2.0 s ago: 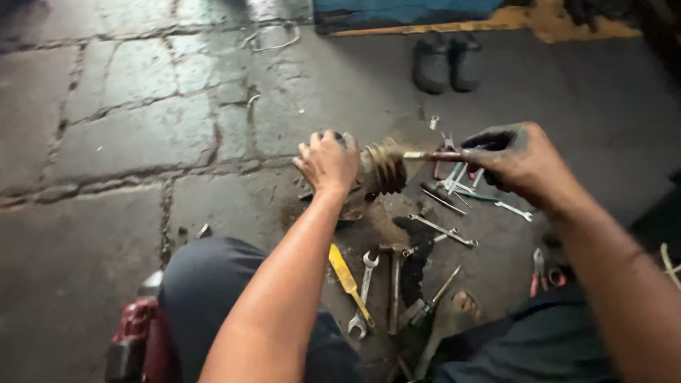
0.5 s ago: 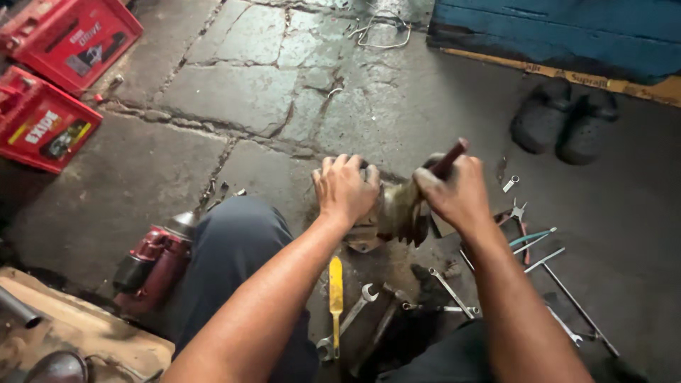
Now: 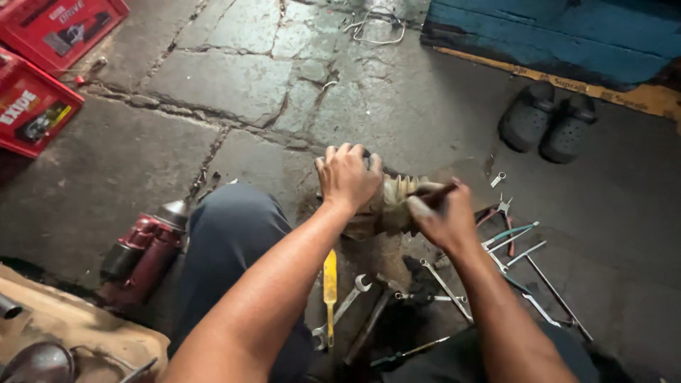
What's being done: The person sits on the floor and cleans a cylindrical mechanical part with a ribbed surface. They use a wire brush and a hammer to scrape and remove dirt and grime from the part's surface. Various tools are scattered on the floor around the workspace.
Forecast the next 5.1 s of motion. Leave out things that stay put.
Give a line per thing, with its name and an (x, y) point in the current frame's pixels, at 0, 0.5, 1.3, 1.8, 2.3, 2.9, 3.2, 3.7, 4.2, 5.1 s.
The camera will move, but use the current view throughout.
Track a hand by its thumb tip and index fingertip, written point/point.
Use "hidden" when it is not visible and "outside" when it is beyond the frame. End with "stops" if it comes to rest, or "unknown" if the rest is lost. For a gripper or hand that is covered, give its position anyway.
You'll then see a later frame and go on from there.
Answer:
rusty mechanical part with ribbed pulley: (375, 204) (374, 201) (376, 190) (372, 199) (388, 207) (383, 199) (385, 200) (386, 202) (384, 198) (389, 201)
paintbrush with dark red handle: (413, 200) (372, 251) (373, 225) (428, 194) (451, 236) (417, 285) (401, 265) stops
black rag: (419, 282) (419, 282) (419, 282) (419, 282) (419, 282) (419, 282) (419, 282) (406, 268) (389, 229) (389, 229)
left hand: (375, 157)/(363, 157) (372, 148)/(365, 152) (372, 150)/(368, 149) (375, 154)/(370, 152) (384, 158)/(380, 157) (383, 157)/(379, 154) (384, 157)/(380, 153) stops
right hand: (411, 194)/(413, 190) (395, 237)/(397, 230) (387, 239)/(391, 233) (408, 192)/(414, 191) (434, 271)/(437, 268) (445, 351)/(452, 349) (410, 325)/(423, 330) (439, 296)/(436, 297) (373, 309)/(386, 302) (425, 311)/(442, 332)

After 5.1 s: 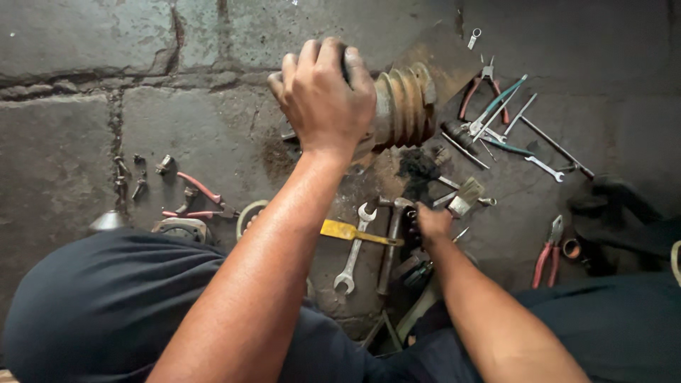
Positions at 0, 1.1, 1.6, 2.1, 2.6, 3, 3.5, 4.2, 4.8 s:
paintbrush with dark red handle: (460, 205) (460, 205) (460, 205) (460, 205) (460, 205) (430, 232) (447, 230) stops
small strip of sandpaper: (405, 267) (405, 267) (405, 267) (405, 267) (405, 267) hidden hidden (429, 246) (428, 189)
right hand: (419, 201)/(438, 211) (426, 191)/(442, 195) (439, 226)/(446, 239) (418, 219)/(429, 227) (428, 230)/(442, 244) (406, 244)/(419, 247) (407, 249)/(419, 247) (411, 247)/(422, 250) (438, 187)/(456, 187)

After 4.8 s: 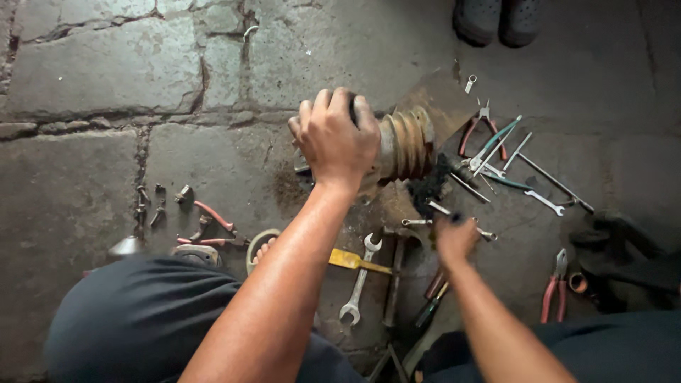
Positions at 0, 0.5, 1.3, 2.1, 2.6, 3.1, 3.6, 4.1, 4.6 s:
rusty mechanical part with ribbed pulley: (372, 149) (373, 144) (374, 131) (370, 127) (385, 140) (389, 132) (374, 153) (375, 148) (375, 143)
small strip of sandpaper: (416, 239) (414, 191) (404, 179) (431, 144) (423, 161) (416, 175) (410, 187) (407, 177) (410, 170)
left hand: (357, 100)/(349, 96) (369, 110)/(353, 107) (368, 107)/(355, 105) (369, 101)/(354, 98) (379, 107)/(352, 85) (374, 150)/(356, 100) (382, 142)/(367, 104) (378, 136)/(367, 101) (378, 146)/(370, 103)
right hand: (437, 218)/(454, 218) (412, 194)/(414, 190) (402, 180)/(407, 192) (426, 148)/(424, 162) (409, 181)/(429, 172) (441, 96)/(470, 109) (410, 206)/(416, 201) (407, 182)/(405, 182) (413, 172)/(414, 181)

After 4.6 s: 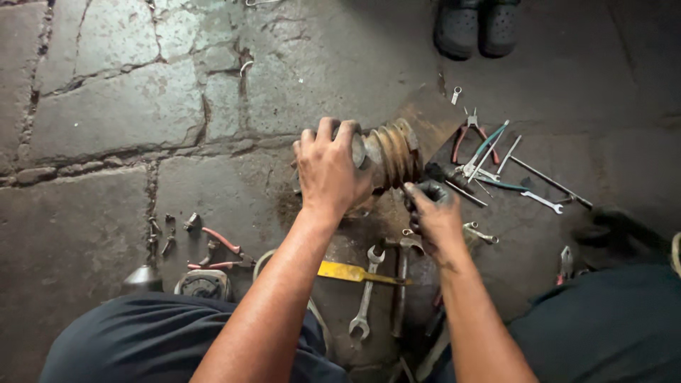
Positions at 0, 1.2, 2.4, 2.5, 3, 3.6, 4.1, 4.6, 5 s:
yellow wire brush: (359, 273) (359, 273) (359, 273) (359, 273) (359, 273) (362, 269) (437, 230) (374, 264) (367, 272)
small strip of sandpaper: (405, 184) (409, 182) (408, 179) (415, 198) (433, 250) (424, 263) stops
left hand: (368, 164)/(355, 125) (367, 154)/(355, 123) (368, 153)/(355, 124) (367, 151)/(352, 123) (369, 148)/(351, 123) stops
right hand: (409, 186)/(411, 195) (407, 177)/(417, 187) (409, 174)/(416, 185) (414, 181)/(415, 193) (437, 255)/(448, 257) (367, 281)/(385, 282) (435, 251)/(429, 264) (422, 272)/(425, 271) (445, 267)/(453, 274)

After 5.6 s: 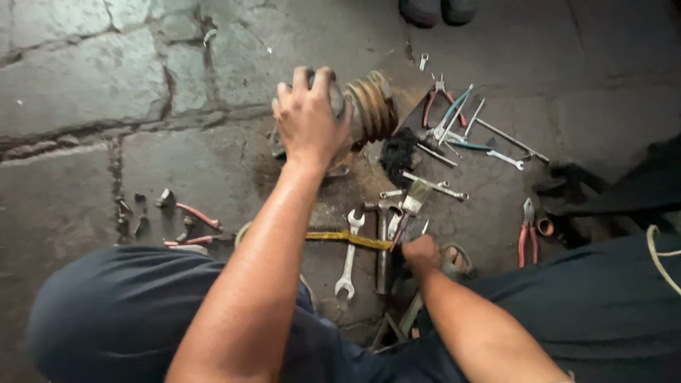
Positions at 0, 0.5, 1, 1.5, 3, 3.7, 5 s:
rusty mechanical part with ribbed pulley: (343, 119) (343, 115) (337, 112) (331, 111) (331, 100) (336, 103) (330, 107)
paintbrush with dark red handle: (411, 205) (391, 213) stops
green-handled screwdriver: (421, 236) (413, 172) (334, 113) (298, 64) outside (426, 50) (386, 30)
left hand: (346, 102)/(328, 72) (349, 105)/(330, 71) (348, 106)/(329, 80) (340, 101)/(324, 83) (336, 93)/(318, 80) (335, 101)/(314, 82) (331, 96)/(311, 79)
right hand: (409, 243)/(419, 245) (431, 154)/(444, 137) (394, 177)/(395, 155) (374, 160)/(373, 145) (383, 161)/(375, 149) (385, 135)/(373, 129) (375, 183)/(365, 155)

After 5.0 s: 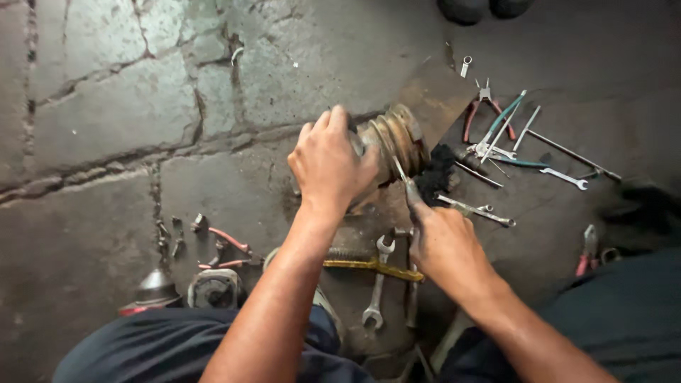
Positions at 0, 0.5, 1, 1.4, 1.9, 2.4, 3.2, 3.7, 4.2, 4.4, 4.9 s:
rusty mechanical part with ribbed pulley: (367, 154) (364, 156) (364, 156) (362, 158) (365, 141) (358, 173) (331, 157) (337, 153) (340, 147) stops
green-handled screwdriver: (416, 207) (426, 229) (436, 236) (442, 194) (462, 195) (488, 197) (480, 162) (390, 125) (370, 152) (373, 151) (380, 146)
left hand: (369, 141)/(345, 125) (367, 141)/(346, 127) (368, 138)/(345, 127) (366, 140)/(338, 116) (356, 138)/(336, 116) (350, 137)/(320, 114) (332, 143)/(307, 125) (348, 151)/(328, 130) (354, 150)/(332, 129) (351, 148)/(332, 131) (348, 146)/(327, 127)
right hand: (420, 231)/(408, 198) (419, 234)/(421, 212) (425, 230)/(433, 200) (435, 197)/(443, 181) (436, 111)/(444, 85) (471, 233)/(479, 196) (529, 143)/(552, 114) (421, 157)/(434, 151) (401, 170)/(416, 185) (388, 180)/(410, 189) (392, 161)/(397, 185)

